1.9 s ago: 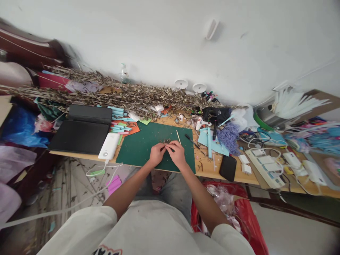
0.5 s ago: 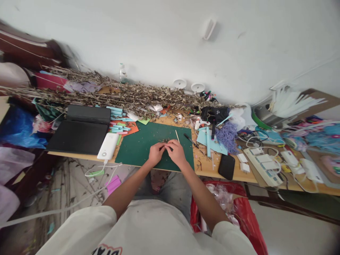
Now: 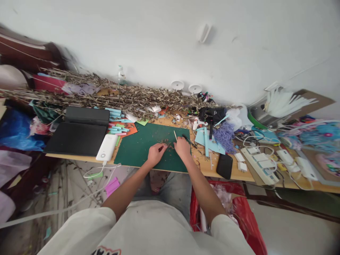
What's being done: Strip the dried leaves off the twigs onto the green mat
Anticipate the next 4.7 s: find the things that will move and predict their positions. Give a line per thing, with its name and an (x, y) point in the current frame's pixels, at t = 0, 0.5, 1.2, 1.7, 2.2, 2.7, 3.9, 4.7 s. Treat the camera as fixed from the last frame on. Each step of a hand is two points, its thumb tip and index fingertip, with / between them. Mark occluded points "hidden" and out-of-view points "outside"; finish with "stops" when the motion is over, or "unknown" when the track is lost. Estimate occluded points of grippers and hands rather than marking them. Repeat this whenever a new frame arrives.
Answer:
right hand: (176, 142)/(177, 140) (180, 137)/(178, 137) (174, 141)/(171, 140) (175, 142)/(173, 142) (171, 137)/(169, 139) (179, 129)/(177, 140) (173, 131)/(173, 142) (172, 130)/(172, 141)

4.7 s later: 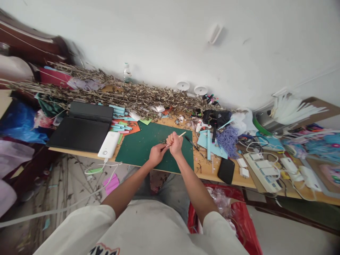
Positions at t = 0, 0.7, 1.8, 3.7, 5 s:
thin wooden stick: (177, 139) (177, 138) (177, 136) (192, 138) (186, 140)
small light blue paper tube: hidden hidden hidden (161, 141) (167, 146)
left hand: (168, 147)/(170, 147) (168, 148)/(169, 147) (168, 147)/(169, 147) (163, 141)/(164, 139) (169, 148)/(170, 147)
right hand: (175, 132)/(175, 143) (173, 132)/(174, 143) (173, 131)/(174, 142) (189, 137)/(187, 137) (171, 146)/(169, 147)

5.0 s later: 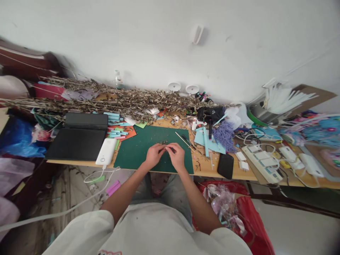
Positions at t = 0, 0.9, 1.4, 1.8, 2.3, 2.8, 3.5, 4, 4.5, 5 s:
right hand: (168, 147)/(166, 148) (162, 150)/(164, 145) (164, 148)/(164, 146) (164, 150)/(161, 149) (164, 150)/(161, 150) (163, 148)/(162, 148) (164, 148)/(163, 150) (160, 149)/(162, 147) stops

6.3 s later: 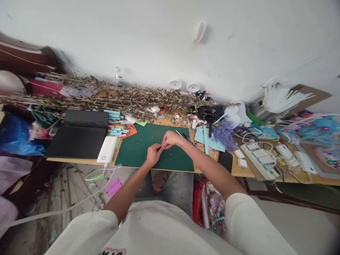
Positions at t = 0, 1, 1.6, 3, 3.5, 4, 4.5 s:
left hand: (164, 147)/(165, 147) (165, 147)/(166, 147) (163, 146)/(165, 146) (122, 122)/(123, 121) (142, 124)/(143, 122) (160, 149)/(162, 147) (167, 146)/(165, 144)
right hand: (162, 148)/(162, 146) (164, 146)/(164, 148) (165, 144)/(165, 146) (186, 151)/(184, 149) (175, 148)/(176, 143) (167, 145)/(167, 141) (171, 141)/(171, 139)

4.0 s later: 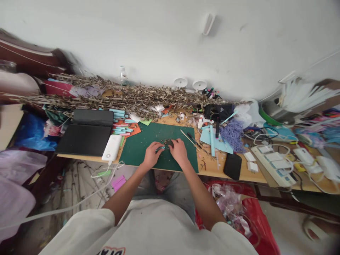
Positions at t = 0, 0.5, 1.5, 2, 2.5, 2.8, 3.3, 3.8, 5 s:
small light blue paper tube: (161, 148) (167, 144) (166, 145) (165, 144) (159, 141) (162, 141) (165, 143) stops
left hand: (163, 149)/(165, 147) (170, 146)/(168, 144) (168, 145)/(167, 144) (168, 146)/(167, 144) (160, 140)/(158, 139) (164, 143)/(162, 141) (167, 144)/(166, 143) stops
right hand: (171, 145)/(170, 141) (175, 141)/(174, 139) (168, 145)/(166, 145) (167, 145)/(165, 144) (163, 146)/(164, 140) (170, 140)/(166, 139) (168, 141)/(166, 141) (168, 143)/(166, 135) (168, 142)/(165, 144)

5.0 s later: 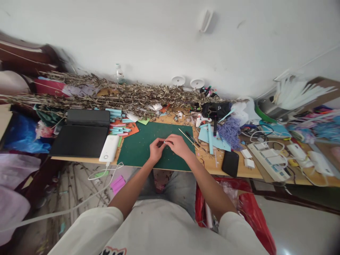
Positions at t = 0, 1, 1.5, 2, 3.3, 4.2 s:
thin wooden stick: (186, 137) (186, 137) (186, 137) (186, 137) (185, 132) (168, 135)
right hand: (166, 141)/(164, 143) (167, 140)/(166, 142) (167, 141)/(164, 142) (165, 141)/(163, 141) (188, 135)/(185, 134) (169, 137)/(167, 137)

